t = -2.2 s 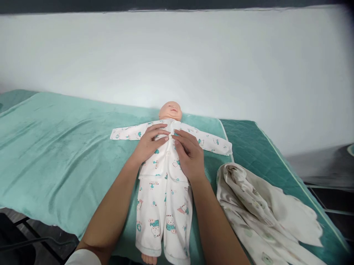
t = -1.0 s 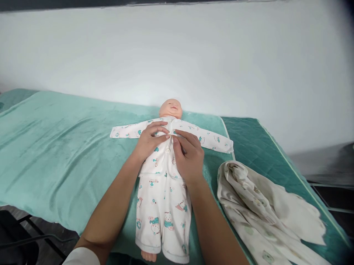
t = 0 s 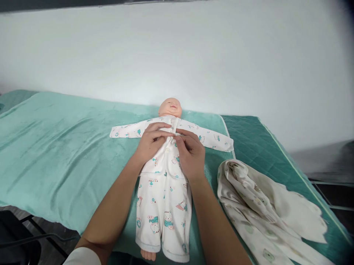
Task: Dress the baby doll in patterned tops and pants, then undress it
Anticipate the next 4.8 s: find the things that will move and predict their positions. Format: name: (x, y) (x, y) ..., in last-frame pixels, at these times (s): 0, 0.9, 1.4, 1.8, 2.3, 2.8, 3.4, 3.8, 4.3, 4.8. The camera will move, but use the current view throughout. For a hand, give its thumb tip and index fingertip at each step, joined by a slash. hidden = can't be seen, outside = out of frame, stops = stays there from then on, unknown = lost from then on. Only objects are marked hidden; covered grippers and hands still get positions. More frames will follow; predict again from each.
left hand: (166, 136)/(176, 136) (168, 151)/(168, 152) (165, 151)/(166, 154) (164, 151)/(164, 153) (165, 152)/(164, 154) (166, 154)/(165, 153) (167, 153)/(165, 154) (167, 153)/(163, 154) (165, 152)/(164, 154) (168, 154)/(167, 153)
right hand: (178, 138)/(173, 142) (171, 144)/(170, 150) (171, 145)/(170, 151) (170, 148)/(168, 153) (169, 149)/(167, 155) (169, 148)/(167, 153) (168, 148)/(168, 155) stops

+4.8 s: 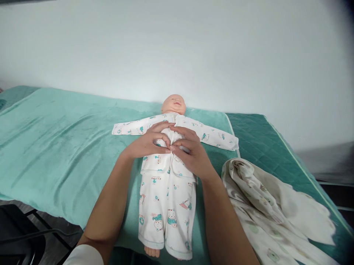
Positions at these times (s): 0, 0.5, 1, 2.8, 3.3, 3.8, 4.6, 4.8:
white patterned baby top: (171, 141) (171, 140) (195, 138) (211, 142) (211, 142) (211, 142) (193, 130) (194, 129)
left hand: (172, 152)/(170, 150) (173, 150)/(168, 149) (142, 118)/(140, 121) (151, 126)/(153, 118) (151, 127)/(153, 117) (150, 126)/(153, 117) (139, 123)/(144, 122) (138, 124)/(143, 121)
right hand: (170, 146)/(171, 151) (169, 150)/(173, 152) (207, 132)/(210, 129) (286, 112)/(261, 83) unknown

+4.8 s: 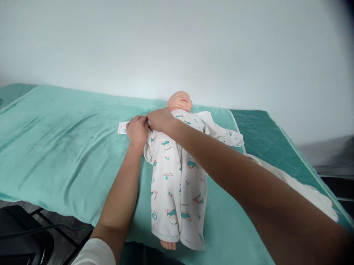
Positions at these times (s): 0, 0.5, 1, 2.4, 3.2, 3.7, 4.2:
baby doll: (179, 146) (193, 148) (187, 147) (182, 146) (173, 144) (172, 143) (169, 142)
white patterned baby top: (208, 127) (156, 147) (154, 150) (215, 145) (213, 143) (213, 146) (213, 147)
left hand: (144, 122)/(149, 119) (138, 127)/(146, 122) (148, 127)/(148, 119) (208, 129)/(207, 128) (198, 128)/(200, 123) (201, 131)/(202, 128) (192, 122)/(199, 116)
right hand: (152, 125)/(151, 124) (168, 120)/(169, 115) (157, 126)/(156, 121) (215, 128)/(212, 124) (219, 127)/(215, 125) (218, 127)/(213, 127) (221, 124)/(216, 123)

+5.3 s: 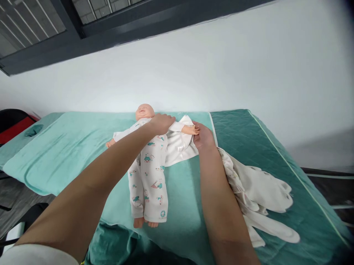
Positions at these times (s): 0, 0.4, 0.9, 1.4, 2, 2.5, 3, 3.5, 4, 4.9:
baby doll: (147, 146) (148, 147) (138, 144) stops
white patterned baby top: (180, 144) (175, 150) (181, 145) stops
white patterned baby pants: (149, 174) (149, 174) (141, 167) (140, 168) (140, 173) (142, 176) (145, 181) (146, 171) (147, 169) (146, 178)
left hand: (165, 128)/(170, 124) (170, 130)/(173, 127) (144, 126)/(144, 123) (149, 138)/(143, 136) (149, 138)/(144, 141) (141, 136)/(137, 144) (131, 159)/(133, 160) (137, 146)/(136, 149) (135, 148)/(135, 150) (135, 163)/(135, 162)
right hand: (193, 124)/(193, 122) (179, 127)/(177, 123) (159, 131)/(158, 127) (151, 137)/(154, 130) (144, 144)/(153, 140) (164, 151)/(170, 154) (163, 150)/(169, 156) (161, 147)/(165, 146) (162, 149)/(168, 147) (155, 173)/(160, 165)

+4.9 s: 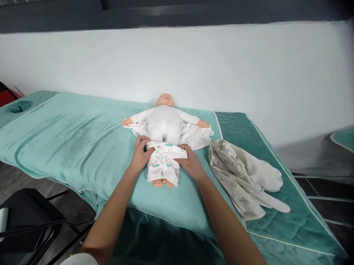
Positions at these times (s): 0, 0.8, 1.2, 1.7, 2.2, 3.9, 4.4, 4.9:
baby doll: (164, 127) (164, 127) (164, 127) (164, 127) (164, 127) (160, 120) (111, 116) (105, 115)
white patterned baby pants: (164, 161) (164, 165) (165, 176) (165, 217) (156, 241) (130, 155) stops
left hand: (151, 148)/(152, 146) (150, 164)/(154, 158) (155, 183)/(151, 184) (148, 213)/(147, 209) (83, 179)/(77, 165) (152, 117)/(160, 122) (103, 112)/(108, 120) (96, 116)/(92, 116)
right hand: (173, 157)/(177, 151) (166, 191)/(174, 172) (172, 186)/(177, 182) outside/(190, 251) unknown

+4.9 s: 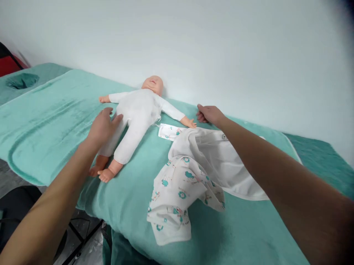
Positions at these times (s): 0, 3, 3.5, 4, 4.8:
white patterned baby top: (221, 158) hidden outside outside hidden
cream baby garment with green print: outside outside outside outside (344, 203)

